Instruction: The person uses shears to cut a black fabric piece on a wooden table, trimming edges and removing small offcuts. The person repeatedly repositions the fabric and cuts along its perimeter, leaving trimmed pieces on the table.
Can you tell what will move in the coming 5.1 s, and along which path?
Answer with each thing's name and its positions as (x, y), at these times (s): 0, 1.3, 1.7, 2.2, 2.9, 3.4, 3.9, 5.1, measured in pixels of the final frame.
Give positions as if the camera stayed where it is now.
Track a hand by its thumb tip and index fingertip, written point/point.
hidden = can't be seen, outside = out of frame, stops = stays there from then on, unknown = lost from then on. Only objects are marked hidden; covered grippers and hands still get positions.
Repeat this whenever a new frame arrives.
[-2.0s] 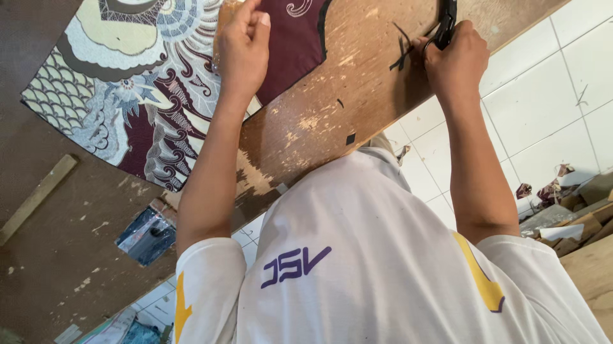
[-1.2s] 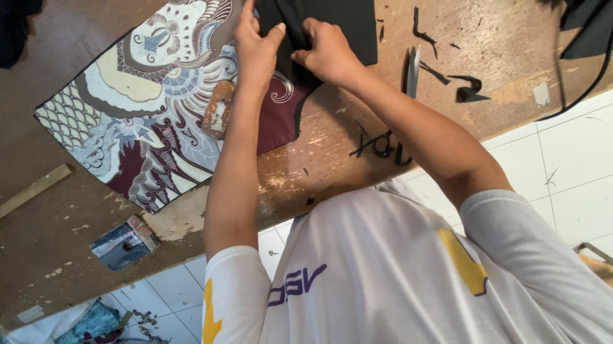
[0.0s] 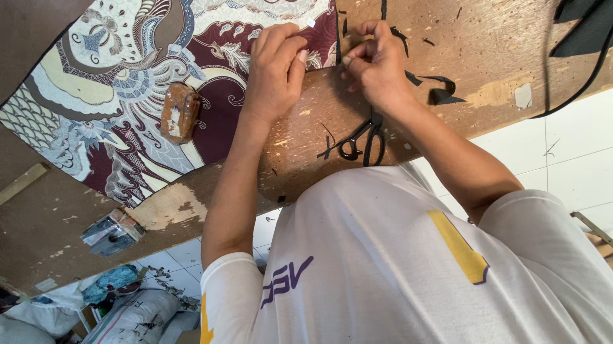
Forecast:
batik patterned fabric panel with black backing: (163, 76) (154, 100) (148, 135) (175, 152) (145, 169) (132, 175) (148, 166) (135, 171)
orange-brown weight block: (179, 113) (193, 102) (178, 112) (262, 189) (199, 224) stops
left hand: (304, 51)/(304, 43) (222, 99)/(185, 80) (219, 103)/(183, 82) (291, 192)/(278, 166) (178, 214)/(172, 205) (150, 193)/(143, 184) (146, 167)/(147, 169) (132, 172)/(121, 168)
right hand: (348, 59)/(357, 32) (356, 93)/(351, 71) (355, 78)/(351, 73) (342, 40)/(346, 56) (133, 175)/(124, 169) (200, 116)/(191, 98) (196, 95)/(190, 77) (137, 134)/(134, 119)

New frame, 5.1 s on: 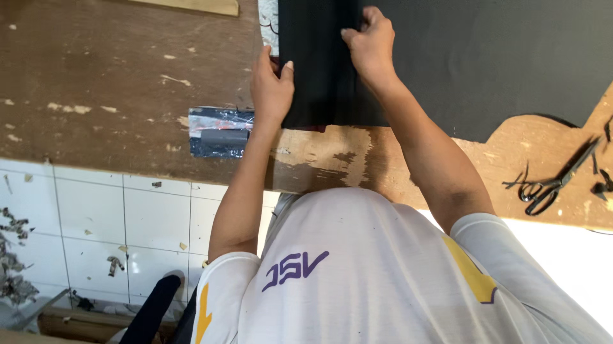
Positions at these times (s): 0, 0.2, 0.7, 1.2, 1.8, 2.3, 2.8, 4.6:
black-handled tailor's shears: (563, 178) (563, 178) (563, 178) hidden hidden hidden hidden (508, 222)
batik patterned fabric panel with black backing: (321, 67) (319, 70) (209, 94) (188, 128) outside outside outside hidden
left hand: (288, 61)/(268, 44) (284, 65)/(259, 43) (224, 111)/(223, 90) (167, 121)/(142, 95) outside outside outside unknown
right hand: (342, 28)/(354, 12) (303, 10)/(302, 3) (253, 65)/(246, 48) (218, 101)/(206, 84) (177, 120)/(176, 120) (280, 56)/(280, 53) (281, 71)/(282, 67) (446, 183)/(459, 180)

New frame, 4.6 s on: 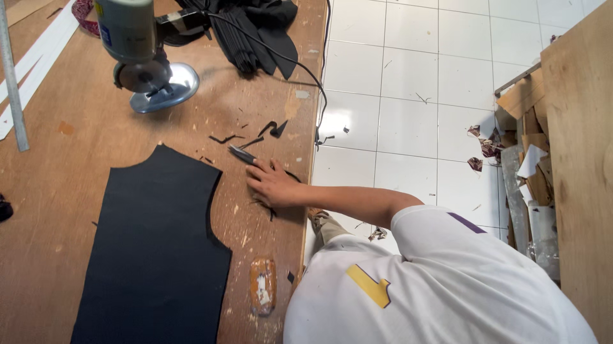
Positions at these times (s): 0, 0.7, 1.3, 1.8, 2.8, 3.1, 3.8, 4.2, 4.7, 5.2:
black-handled tailor's shears: (253, 162) (226, 161) (226, 161) (241, 162) (211, 194) (209, 195) (211, 190) (211, 189) (209, 186) (226, 180)
black fabric panel: (153, 256) (137, 323) (132, 318) (120, 314) (121, 285) (120, 280) (126, 273) (126, 270) stops
right hand: (256, 196)/(251, 179) (176, 190)/(178, 166) (199, 211)/(209, 193) (272, 190)/(272, 176) (229, 214)/(244, 213) (223, 214)/(241, 214) (227, 211)/(247, 212) (223, 210)/(241, 210) (220, 205)/(240, 207) (240, 205)/(253, 207)

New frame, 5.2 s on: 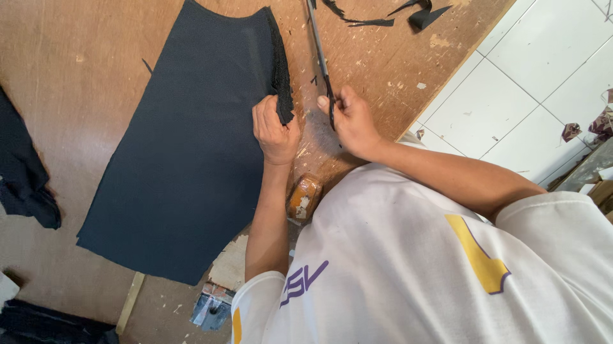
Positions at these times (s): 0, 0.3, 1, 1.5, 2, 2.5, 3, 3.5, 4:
black-handled tailor's shears: (324, 69) (336, 79) (329, 119) (316, 117) (328, 118) (320, 119) (317, 115) (328, 93) outside
black fabric panel: (188, 143) (189, 151) (185, 157) (191, 152) (192, 149) (192, 150) (194, 150) (196, 151) (218, 153)
left hand: (284, 105)/(276, 94) (286, 106)/(278, 93) (290, 106)/(282, 91) (288, 109)/(281, 93) (289, 111)/(282, 94) (289, 111)/(283, 96) (292, 110)/(284, 96) (293, 112)/(286, 97) (307, 99)/(299, 87)
right hand: (318, 101)/(330, 106) (334, 114)/(342, 117) (339, 155)/(353, 150) (314, 150)/(333, 145) (325, 149)/(344, 148) (315, 149)/(336, 148) (309, 143)/(333, 141) (327, 120)/(349, 118) (393, 42)/(425, 32)

